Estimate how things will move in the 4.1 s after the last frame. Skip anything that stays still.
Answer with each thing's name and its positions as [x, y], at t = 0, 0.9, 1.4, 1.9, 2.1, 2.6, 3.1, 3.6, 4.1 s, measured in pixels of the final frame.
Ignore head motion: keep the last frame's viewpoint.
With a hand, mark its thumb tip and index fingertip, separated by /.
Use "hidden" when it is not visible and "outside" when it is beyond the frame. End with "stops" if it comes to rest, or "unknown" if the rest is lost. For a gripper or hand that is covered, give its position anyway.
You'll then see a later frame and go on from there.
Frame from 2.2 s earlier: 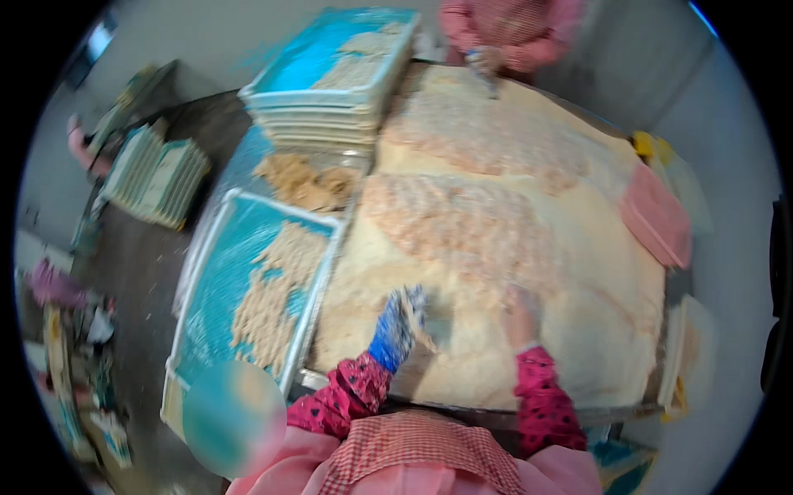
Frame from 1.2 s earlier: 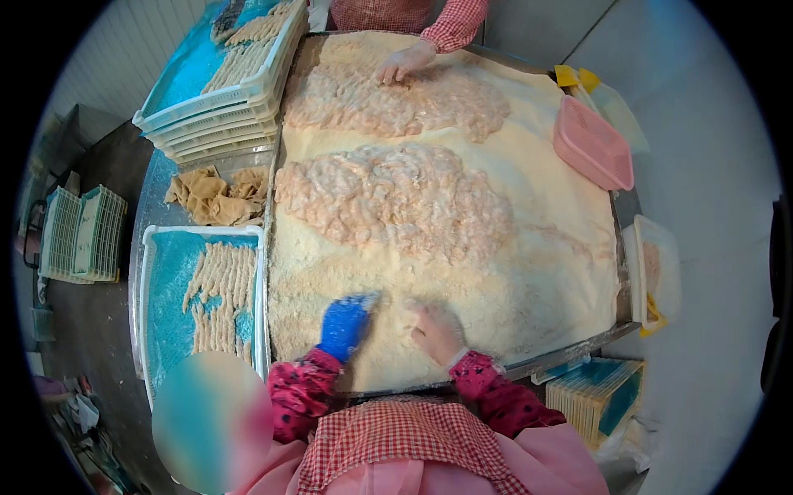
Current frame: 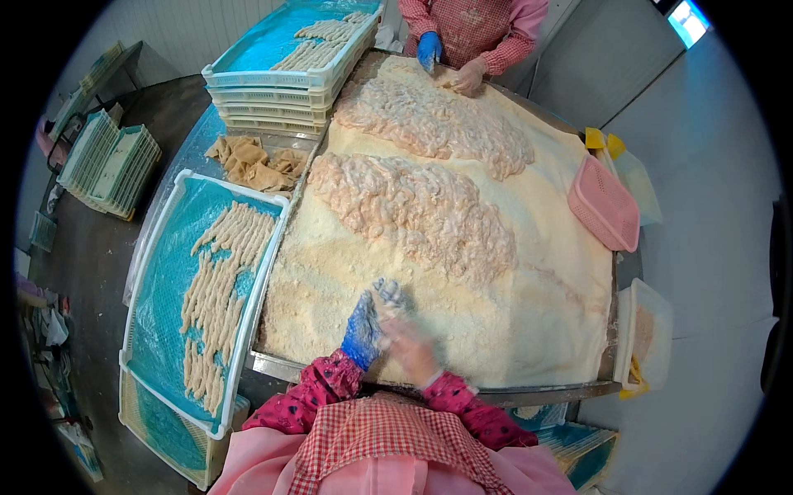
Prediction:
breaded chicken strip: [384, 312] [335, 298] [368, 277] [356, 297] [363, 314] [379, 296] [403, 304] [341, 306] [184, 366]
left hand: [363, 297]/[380, 283] [308, 274]/[333, 267] [369, 280]/[375, 280] [364, 303]/[362, 287] [357, 289]/[368, 279] [364, 286]/[380, 268] [401, 349]/[410, 287] [329, 285]/[343, 274] [161, 350]/[175, 343]
right hand: [388, 336]/[385, 319] [346, 296]/[361, 263] [470, 318]/[465, 308] [401, 337]/[395, 329] [401, 359]/[396, 349] [378, 330]/[374, 309] [397, 351]/[411, 287] [369, 252]/[383, 219] [413, 173]/[412, 167]

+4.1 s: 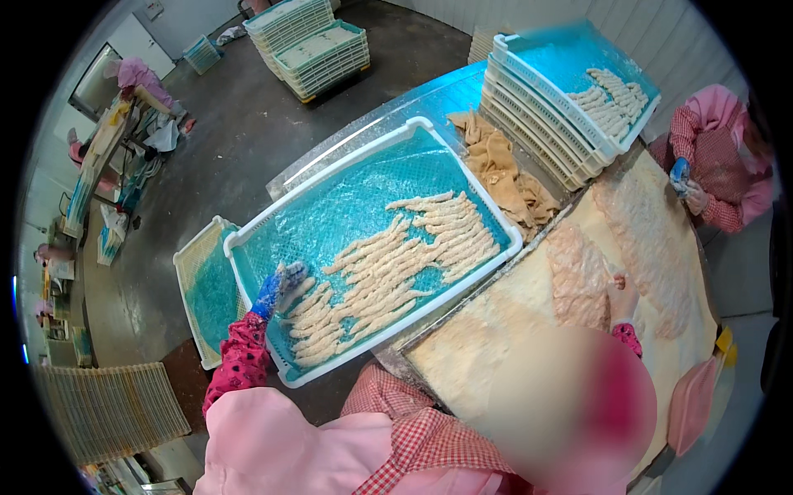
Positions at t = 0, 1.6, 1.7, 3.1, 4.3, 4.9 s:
breaded chicken strip: [616, 283] [538, 401] [540, 403] hidden hidden hidden
breaded chicken strip: hidden hidden hidden [531, 402] [545, 407] [332, 247]
left hand: [283, 263]/[301, 264] [529, 398]/[532, 388] [530, 399]/[535, 388] [463, 319]/[467, 300] [536, 391]/[545, 381] [312, 234]/[326, 222]
right hand: [612, 285]/[615, 279] [551, 409]/[564, 387] [545, 411]/[558, 387] [549, 425]/[554, 415] [555, 406]/[578, 389] [603, 373]/[609, 368]

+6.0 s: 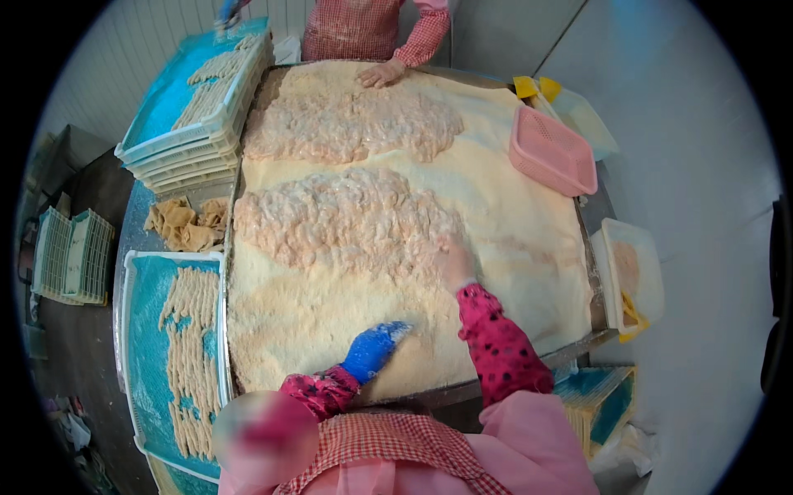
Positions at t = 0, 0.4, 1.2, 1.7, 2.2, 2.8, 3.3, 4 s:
breaded chicken strip: [401, 332] [331, 328] [393, 319] [339, 324] [161, 306] hidden hidden hidden
breaded chicken strip: hidden hidden hidden hidden hidden [383, 328] [388, 330] [365, 327]
left hand: [393, 342]/[405, 327] [334, 336]/[335, 321] [384, 329]/[384, 310] [326, 306]/[341, 293] [144, 294]/[155, 289] [260, 329]/[257, 307] [382, 345]/[379, 322] [363, 332]/[362, 329]
right hand: [434, 251]/[439, 241] [426, 242]/[429, 231] [419, 322]/[418, 299] [342, 304]/[341, 274] [416, 235]/[417, 227] [443, 323]/[439, 314] [405, 341]/[402, 317] [420, 310]/[424, 292]

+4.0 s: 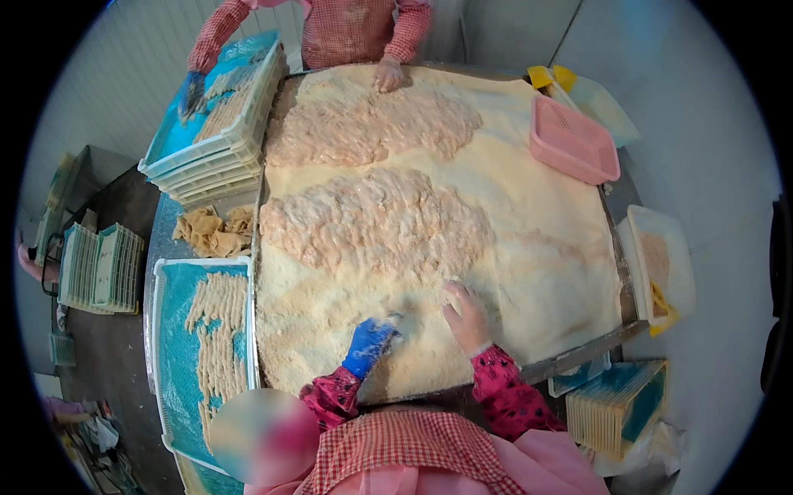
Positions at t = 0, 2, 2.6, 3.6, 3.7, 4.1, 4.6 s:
breaded chicken strip: hidden [414, 300] [418, 333] [368, 335] [358, 339] [161, 366] [196, 329]
breaded chicken strip: hidden hidden hidden hidden hidden [388, 262] [395, 286]
left hand: [391, 329]/[390, 326] [268, 359]/[261, 343] [402, 344]/[405, 325] [362, 323]/[376, 312] [337, 323]/[352, 309] [166, 364]/[169, 353] [210, 334]/[203, 320]
right hand: [447, 305]/[449, 287] [437, 346]/[428, 338] [430, 350]/[427, 321] [365, 320]/[364, 285] [373, 283]/[374, 259] [391, 262]/[386, 254] [407, 289]/[400, 278]

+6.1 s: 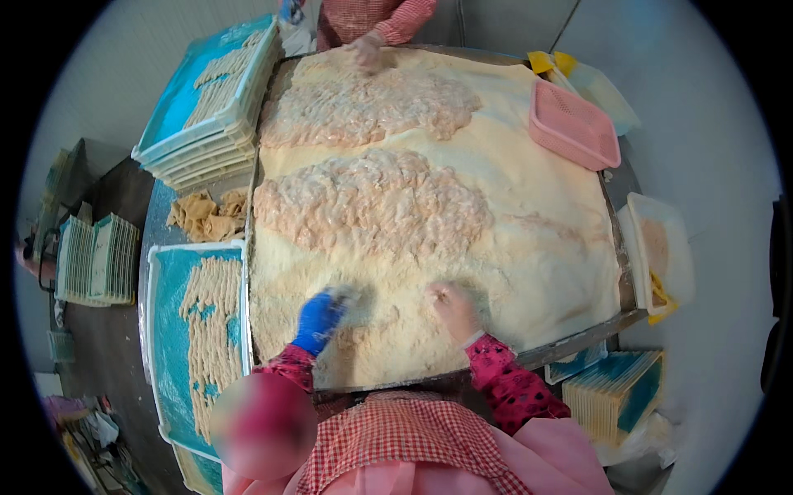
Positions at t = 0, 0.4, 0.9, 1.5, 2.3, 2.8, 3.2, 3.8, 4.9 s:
breaded chicken strip: [344, 297] [369, 304] [389, 311] [308, 294] [349, 311] [334, 332] [358, 296] [333, 300] [185, 278]
left hand: [353, 308]/[355, 292] [363, 299]/[374, 289] [384, 306]/[397, 290] [296, 293]/[310, 280] [342, 307]/[347, 290] [313, 308]/[329, 286] [353, 294]/[356, 262] [340, 340]/[329, 269] [176, 270]/[188, 263]
right hand: [435, 304]/[427, 290] [428, 316]/[421, 305] [373, 325]/[360, 297] [384, 348]/[368, 341] [416, 301]/[408, 288] [387, 297]/[384, 284] [354, 326]/[355, 278] [344, 357]/[346, 282] [341, 200]/[339, 189]

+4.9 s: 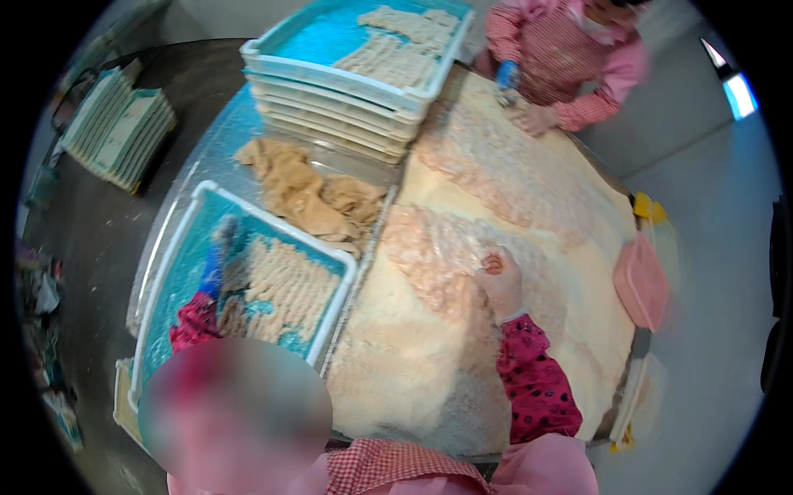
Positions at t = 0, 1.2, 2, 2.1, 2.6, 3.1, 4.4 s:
breaded chicken strip: hidden [485, 263] [443, 377] [447, 368] [449, 373] [455, 360] [173, 388]
left hand: [225, 228]/[239, 221] [410, 367]/[416, 349] [424, 382]/[431, 359] [418, 370]/[425, 351] [426, 377]/[437, 361] [462, 370]/[466, 360] [159, 384]/[160, 368]
right hand: [476, 274]/[481, 263] [478, 267]/[483, 259] [464, 384]/[469, 366] [463, 382]/[471, 366] [466, 388]/[469, 377] [502, 382]/[514, 364] [506, 285]/[508, 277]

